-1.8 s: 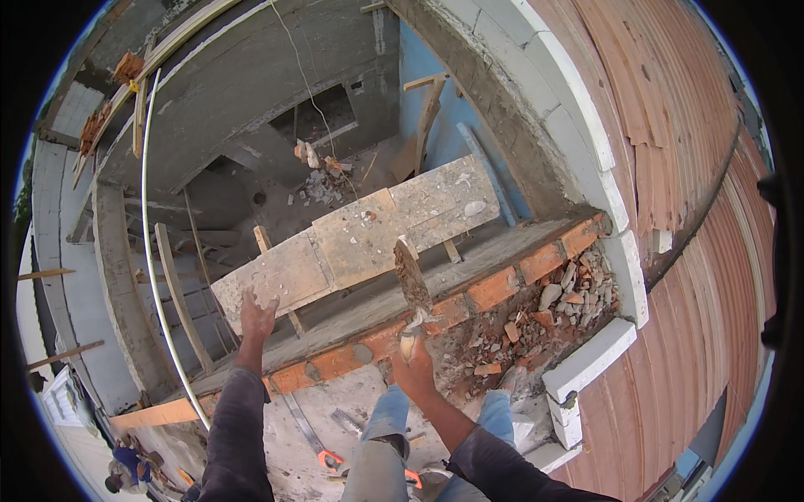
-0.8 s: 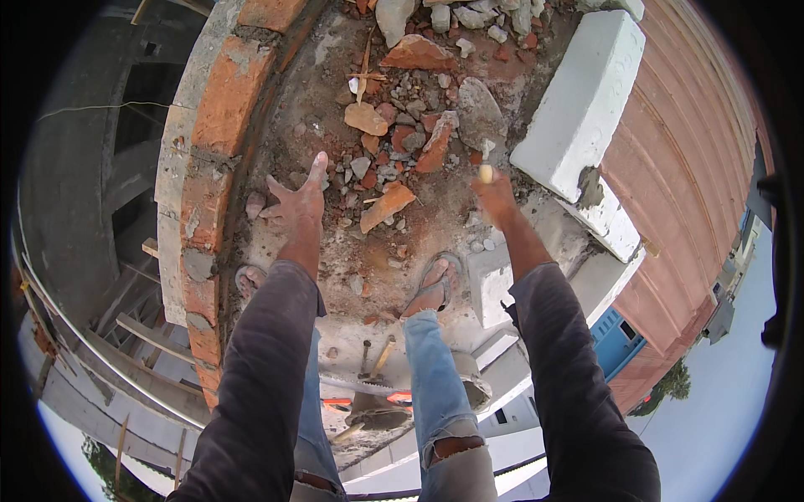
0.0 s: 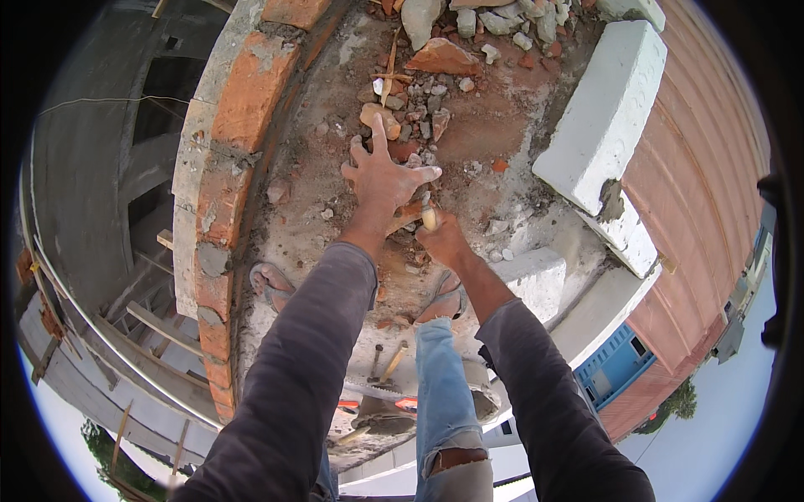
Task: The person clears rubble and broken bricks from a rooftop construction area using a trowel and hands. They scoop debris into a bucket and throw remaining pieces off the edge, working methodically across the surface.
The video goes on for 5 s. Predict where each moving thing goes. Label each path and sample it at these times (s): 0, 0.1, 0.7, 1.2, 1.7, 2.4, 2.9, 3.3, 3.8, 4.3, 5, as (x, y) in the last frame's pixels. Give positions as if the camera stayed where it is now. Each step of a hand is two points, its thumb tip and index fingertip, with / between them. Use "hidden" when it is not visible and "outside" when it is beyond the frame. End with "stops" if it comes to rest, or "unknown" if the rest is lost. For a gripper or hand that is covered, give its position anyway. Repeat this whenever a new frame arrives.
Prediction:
steel trowel with wooden handle: (426, 203) (420, 215) (237, 343) (206, 208) (541, 118) (539, 58) (537, 76) (531, 165) (82, 111) (572, 56) (552, 67)
broken brick and mortar rubble: (421, 88) (421, 83) (481, 17) (481, 17) (481, 17) (482, 9) (472, 7) (480, 15) stops
left hand: (437, 175)/(376, 119) (421, 187)/(376, 130) (189, 313)/(160, 244) (88, 307)/(80, 306) (437, 95)/(388, 51) (556, 28)/outside (554, 48)/outside (537, 110)/(492, 16) unknown
right hand: (416, 234)/(418, 225) (411, 249)/(413, 241) (237, 384)/(242, 365) (212, 307)/(228, 297) (514, 143)/(516, 152) (522, 69)/(523, 70) (523, 94)/(524, 94) (502, 204)/(513, 197) (63, 229)/(80, 211) (555, 101)/(563, 112) (536, 97)/(549, 104)

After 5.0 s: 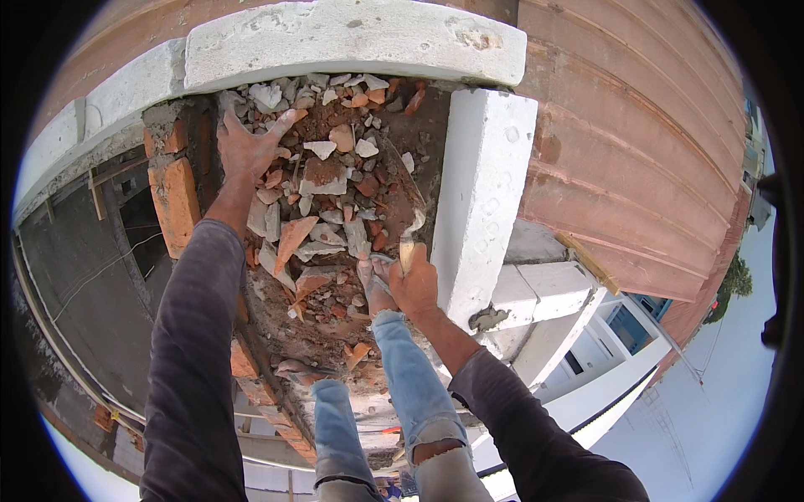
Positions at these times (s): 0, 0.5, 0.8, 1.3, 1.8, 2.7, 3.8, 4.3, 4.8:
steel trowel with wooden handle: (407, 201) (381, 171) (362, 176) (358, 221) (297, 389) (379, 283) (359, 277) (346, 406) (187, 392)
broken brick and mortar rubble: (324, 169) (321, 166) (318, 159) (314, 164) (291, 261) (305, 207) (317, 221) (324, 303) (316, 207)
left hand: (293, 115)/(228, 101) (297, 121)/(235, 91) (315, 140)/(256, 93) (341, 196)/(273, 150) (257, 388)/(207, 342) (312, 413)/(291, 397) (331, 287)/(271, 248) (303, 419)/(260, 362) (161, 450)/(158, 458)
right hand: (394, 264)/(411, 255) (373, 207)/(377, 205) (367, 204)/(370, 193) (360, 256)/(366, 247) (312, 418)/(318, 408) (391, 349)/(394, 341) (365, 303)/(365, 290) (354, 424)/(355, 413) (215, 430)/(220, 418)

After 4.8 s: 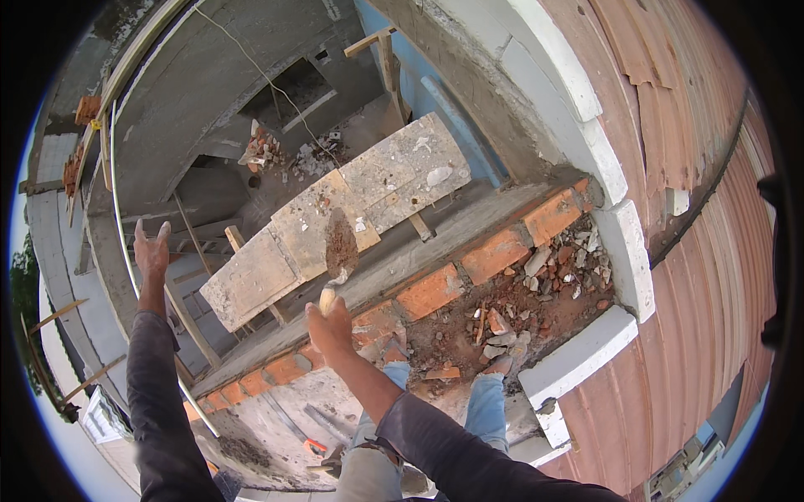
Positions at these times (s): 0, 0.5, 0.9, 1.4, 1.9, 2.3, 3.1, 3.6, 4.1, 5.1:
steel trowel with wooden handle: (339, 254) (582, 325) (572, 290) (573, 286) (576, 259) (584, 297) (519, 342) (417, 360) (367, 309) (560, 281)
broken brick and mortar rubble: (534, 295) (534, 295) (544, 270) (546, 268) (546, 265) (536, 298) (519, 316) (426, 322) (510, 313) (537, 305)
left hand: (167, 224)/(140, 220) (460, 364)/(456, 342) (502, 290)/(491, 270) (544, 270)/(521, 238) (552, 262)/(518, 232) (538, 291)/(521, 247) (531, 328)/(508, 291) (417, 340)/(402, 293) (222, 304)/(198, 289) (452, 282)/(412, 297)
right hand: (313, 308)/(328, 306) (553, 340)/(553, 343) (543, 315)/(553, 315) (560, 319)/(568, 315) (572, 280)/(575, 271) (566, 329)/(567, 329) (511, 361)/(512, 355) (398, 391)/(408, 385) (367, 373)/(375, 359) (568, 319)/(574, 312)

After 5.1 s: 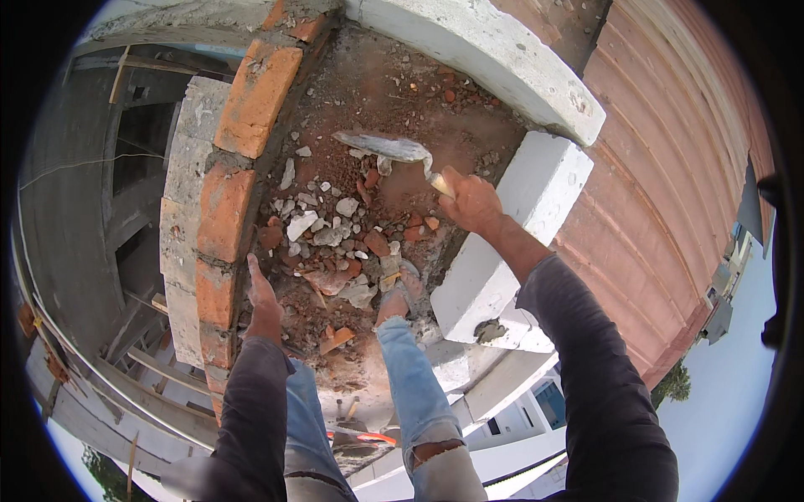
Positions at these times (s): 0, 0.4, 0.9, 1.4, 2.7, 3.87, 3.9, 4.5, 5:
steel trowel with wooden handle: (394, 149) (392, 170) (345, 211) (382, 196) (101, 351) (388, 271) (381, 278) (307, 399) (184, 351)
broken brick and mortar rubble: (337, 226) (333, 232) (318, 246) (322, 242) (192, 383) (330, 263) (333, 263) stops
left hand: (250, 252)/(246, 285) (274, 242)/(257, 262) (277, 240)/(259, 261) (321, 236)/(289, 280) (87, 373)/(96, 389) (338, 268)/(302, 285) (341, 266)/(303, 280) (286, 372)/(263, 348) (113, 392)/(110, 394)
right hand: (446, 197)/(451, 181) (439, 213)/(438, 197) (390, 254)/(394, 239) (424, 232)/(430, 224) (127, 392)/(132, 380) (386, 304)/(391, 298) (381, 313)/(385, 305) (304, 424)/(311, 415) (210, 414)/(210, 401)

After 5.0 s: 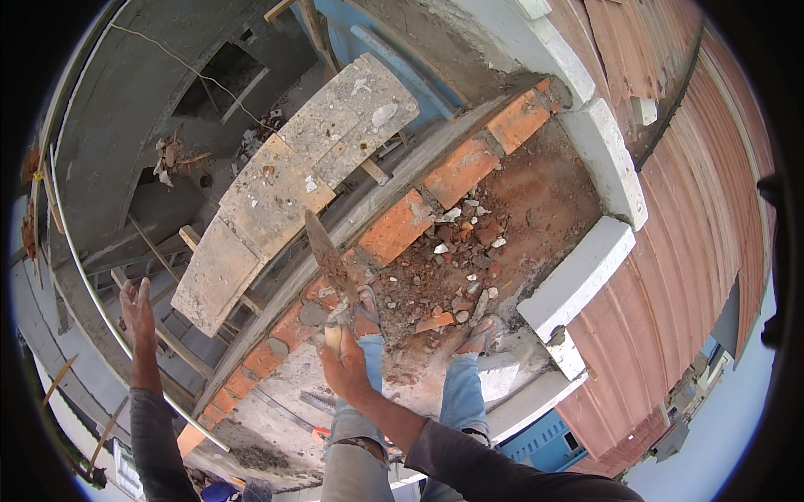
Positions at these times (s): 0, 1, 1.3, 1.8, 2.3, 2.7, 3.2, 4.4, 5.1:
steel trowel with wooden handle: (329, 266) (537, 225) (462, 257) (444, 339) (239, 283) (412, 330) (450, 350) (557, 251) (553, 186)
broken brick and mortar rubble: (455, 264) (455, 264) (444, 249) (436, 294) (442, 279) stops
left hand: (144, 280)/(128, 281) (434, 217)/(390, 233) (442, 219)/(400, 228) (431, 293)/(397, 298) (177, 244)/(173, 251) (301, 274)/(301, 276) (445, 201)/(433, 201) (479, 203)/(473, 179) (428, 184)/(386, 161)
right hand: (324, 347)/(329, 332) (526, 267)/(524, 268) (463, 284)/(466, 279) (440, 364)/(443, 359) (239, 341)/(252, 339) (380, 386)/(386, 383) (424, 397)/(428, 396) (528, 258)/(528, 264) (527, 214)/(536, 214)

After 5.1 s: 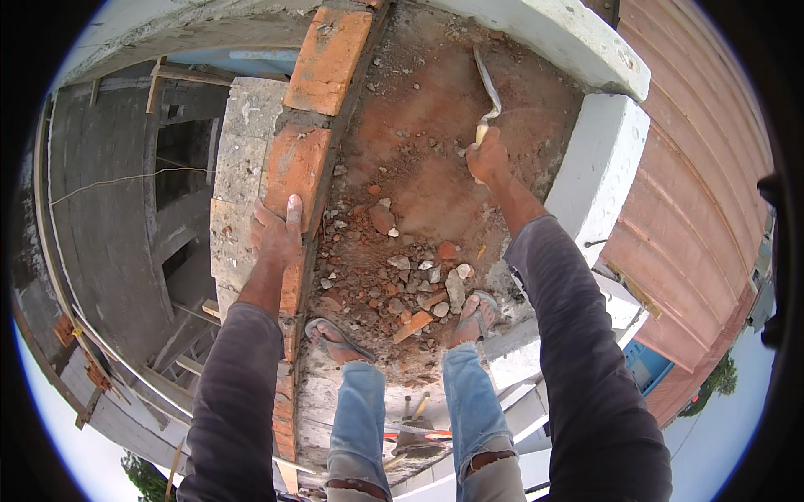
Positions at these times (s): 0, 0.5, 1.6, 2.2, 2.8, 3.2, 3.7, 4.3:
steel trowel with wooden handle: (487, 90) (395, 137) (424, 240) (500, 274) (484, 297) (503, 324) (475, 300) (462, 292)
left hand: (297, 199)/(253, 201) (301, 198)/(255, 202) (291, 191)/(248, 196) (288, 173)/(249, 180) (329, 487)/(311, 460) (338, 488)/(322, 463) (334, 485)/(316, 458) (372, 302)/(328, 307)
right hand: (470, 146)/(486, 138) (429, 194)/(434, 181) (470, 276)/(475, 260) (478, 309)/(492, 308) (449, 330)/(461, 328) (467, 321)/(469, 326) (435, 329)/(443, 327) (444, 340)/(444, 334)

